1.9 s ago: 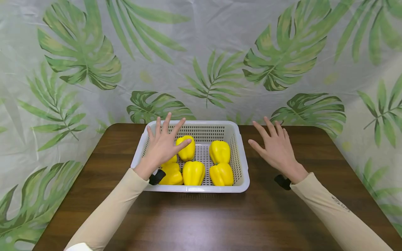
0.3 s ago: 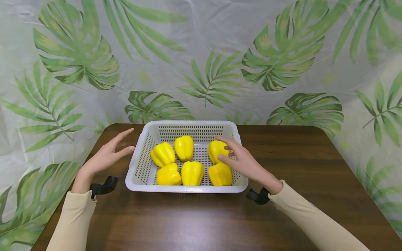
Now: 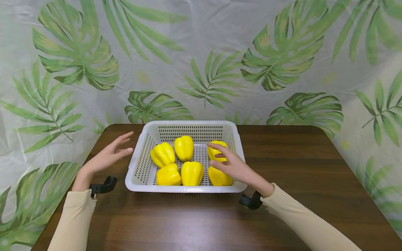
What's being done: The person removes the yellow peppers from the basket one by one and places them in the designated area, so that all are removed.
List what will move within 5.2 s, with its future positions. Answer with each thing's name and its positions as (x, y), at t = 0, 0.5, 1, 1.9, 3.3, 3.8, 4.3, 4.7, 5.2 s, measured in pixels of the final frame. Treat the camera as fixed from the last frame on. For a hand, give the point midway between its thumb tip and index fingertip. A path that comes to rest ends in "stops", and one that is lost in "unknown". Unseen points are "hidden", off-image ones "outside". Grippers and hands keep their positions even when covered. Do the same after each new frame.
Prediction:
yellow bell pepper: (192, 174) (192, 174) (191, 173) (188, 174) (194, 166) (202, 159) (214, 151) (224, 146) (233, 140)
left hand: (136, 141) (143, 146) (147, 146) stops
right hand: (211, 153) (201, 160) (195, 165) (192, 170) (199, 160) (207, 152) (219, 145) (231, 139) (241, 133)

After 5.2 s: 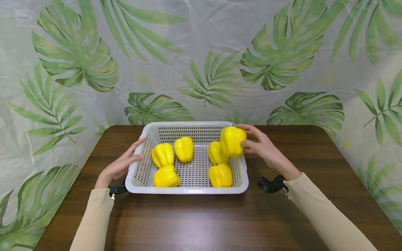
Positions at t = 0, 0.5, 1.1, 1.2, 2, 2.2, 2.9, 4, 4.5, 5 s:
yellow bell pepper: (233, 141) (241, 138) (251, 136) (252, 136) (254, 142) (254, 144) (253, 148) stops
right hand: (240, 133) (250, 130) (259, 128) (260, 128) (261, 135) (260, 137) (259, 140) (263, 132) (250, 129) (233, 131)

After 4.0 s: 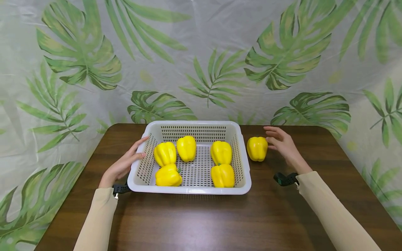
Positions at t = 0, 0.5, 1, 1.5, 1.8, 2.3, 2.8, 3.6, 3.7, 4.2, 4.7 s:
right hand: (267, 132) (254, 130) (236, 131) (214, 134) (205, 137) (196, 140) (191, 141) (187, 143) (188, 143) (189, 140) (194, 136)

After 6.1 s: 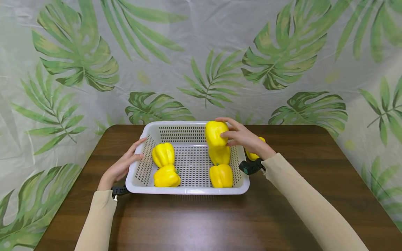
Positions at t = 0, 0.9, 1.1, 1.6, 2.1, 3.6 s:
yellow bell pepper: (217, 135) (235, 131) (241, 130) (256, 130) (270, 134) (277, 149)
right hand: (221, 127) (241, 123) (246, 122) (261, 123) (275, 126) (279, 141)

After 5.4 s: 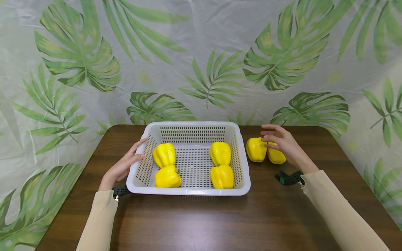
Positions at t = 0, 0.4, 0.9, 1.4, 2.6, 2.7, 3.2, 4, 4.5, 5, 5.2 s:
yellow bell pepper: (220, 153) (220, 153) (220, 153) (220, 153) (215, 153) (215, 153) (213, 153) (209, 150) (213, 145) (217, 141) (221, 139)
right hand: (264, 131) (244, 131) (226, 135) (217, 140) (213, 147) (213, 147) (213, 147) (211, 143) (216, 138) (220, 133) (224, 131)

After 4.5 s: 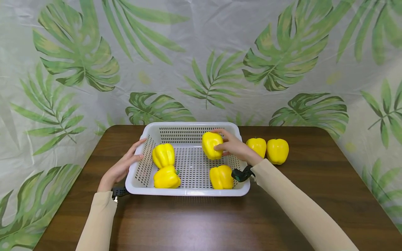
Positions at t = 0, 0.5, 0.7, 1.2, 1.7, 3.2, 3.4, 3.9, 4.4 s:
yellow bell pepper: (212, 145) (216, 141) (220, 139) (231, 138) (245, 136) (284, 144) (289, 145) (299, 146) (304, 148)
right hand: (215, 139) (220, 134) (224, 132) (235, 130) (249, 129) (288, 137) (293, 138) (304, 139) (309, 141)

